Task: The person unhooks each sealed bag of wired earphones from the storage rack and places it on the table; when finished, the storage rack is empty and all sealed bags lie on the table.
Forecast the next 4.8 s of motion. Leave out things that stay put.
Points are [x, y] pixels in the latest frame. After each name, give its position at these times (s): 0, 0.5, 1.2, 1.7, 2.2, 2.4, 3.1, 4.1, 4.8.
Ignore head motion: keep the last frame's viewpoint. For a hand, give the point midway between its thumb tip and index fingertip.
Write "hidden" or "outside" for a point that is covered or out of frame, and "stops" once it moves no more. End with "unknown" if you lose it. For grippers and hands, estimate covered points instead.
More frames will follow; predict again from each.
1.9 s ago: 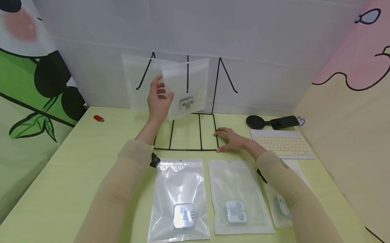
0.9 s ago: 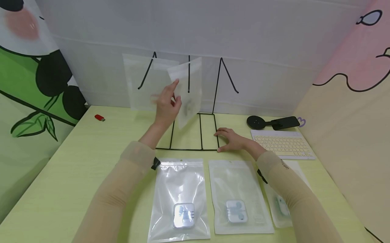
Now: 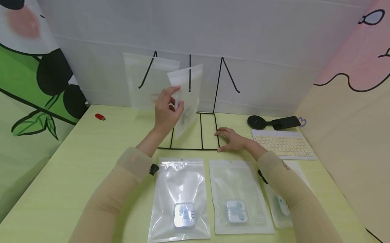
sealed bag of black earphones: [187, 99] [188, 107] [186, 112] [186, 120] [185, 127] [183, 129] [161, 147] [123, 170] [116, 184]
left hand: [176, 95] [174, 99] [175, 110] [175, 116] [173, 127] [172, 131] [145, 140] [100, 150] [97, 162]

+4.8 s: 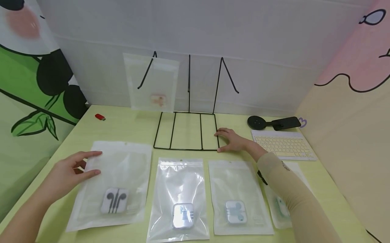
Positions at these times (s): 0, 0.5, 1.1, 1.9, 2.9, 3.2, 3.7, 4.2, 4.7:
sealed bag of black earphones: [115, 184] [118, 194] stops
sealed bag of pink earphones: [151, 83] [151, 83] [151, 83] [151, 83] [151, 83] [151, 83] [152, 85] [152, 90] [150, 93]
left hand: [97, 162] [103, 177] [105, 185] [109, 151] [134, 81] [135, 79] [139, 82] [140, 85] [138, 87]

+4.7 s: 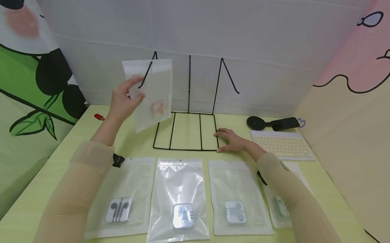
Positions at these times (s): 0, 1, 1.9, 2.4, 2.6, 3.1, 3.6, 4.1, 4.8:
sealed bag of pink earphones: [150, 93] [147, 103] [134, 123] [121, 130] [113, 132] [87, 145] [60, 163] [52, 173] [44, 190]
left hand: [139, 87] [135, 96] [122, 114] [105, 123] [96, 125] [67, 133] [44, 143] [40, 149] [42, 162]

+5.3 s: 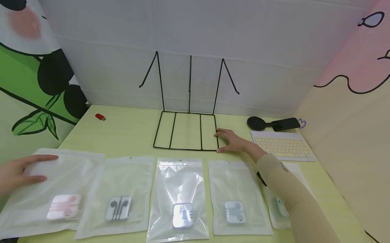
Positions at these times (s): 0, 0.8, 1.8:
sealed bag of pink earphones: [54, 192] [60, 188] [60, 188]
left hand: [53, 165] [60, 170] [59, 167]

